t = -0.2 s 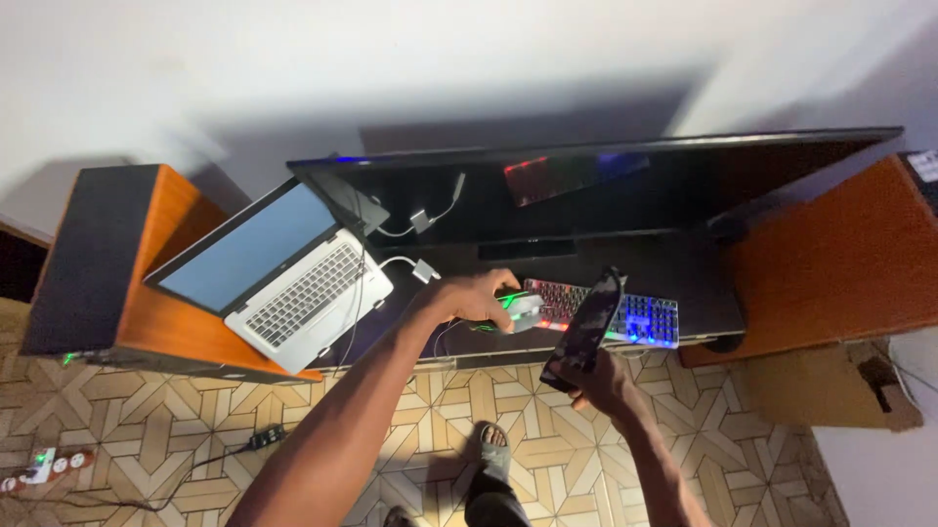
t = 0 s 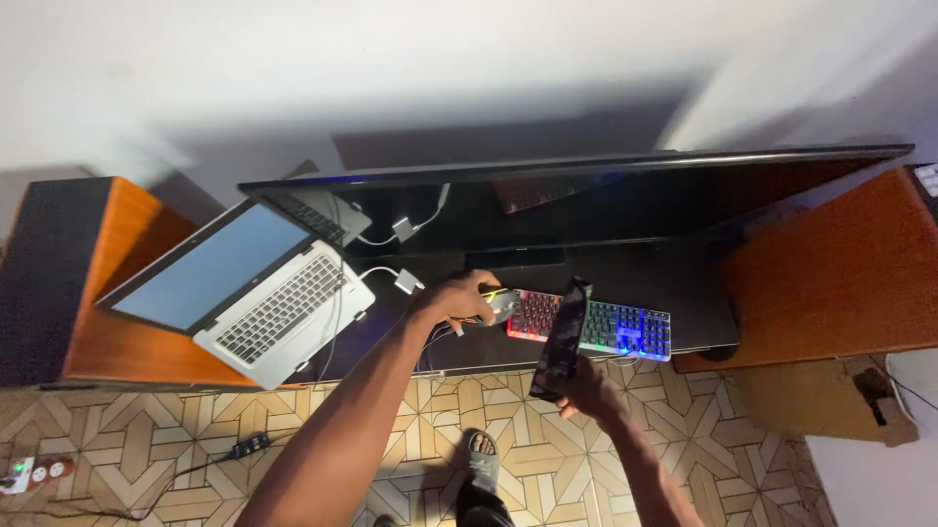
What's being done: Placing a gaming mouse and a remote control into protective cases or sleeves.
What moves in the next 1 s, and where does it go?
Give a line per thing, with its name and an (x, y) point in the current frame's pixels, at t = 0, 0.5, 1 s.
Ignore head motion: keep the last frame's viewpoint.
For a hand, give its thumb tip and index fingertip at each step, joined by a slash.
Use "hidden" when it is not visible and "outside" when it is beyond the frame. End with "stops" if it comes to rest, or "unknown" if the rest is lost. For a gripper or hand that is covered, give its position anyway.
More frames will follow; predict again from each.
black patterned flat sleeve: (563, 340) (530, 327) (516, 314)
left hand: (492, 325)/(496, 288) (498, 311)/(487, 289) (494, 304)/(482, 294)
right hand: (541, 376)/(549, 372) (524, 354)/(529, 354) (511, 339)/(519, 338)

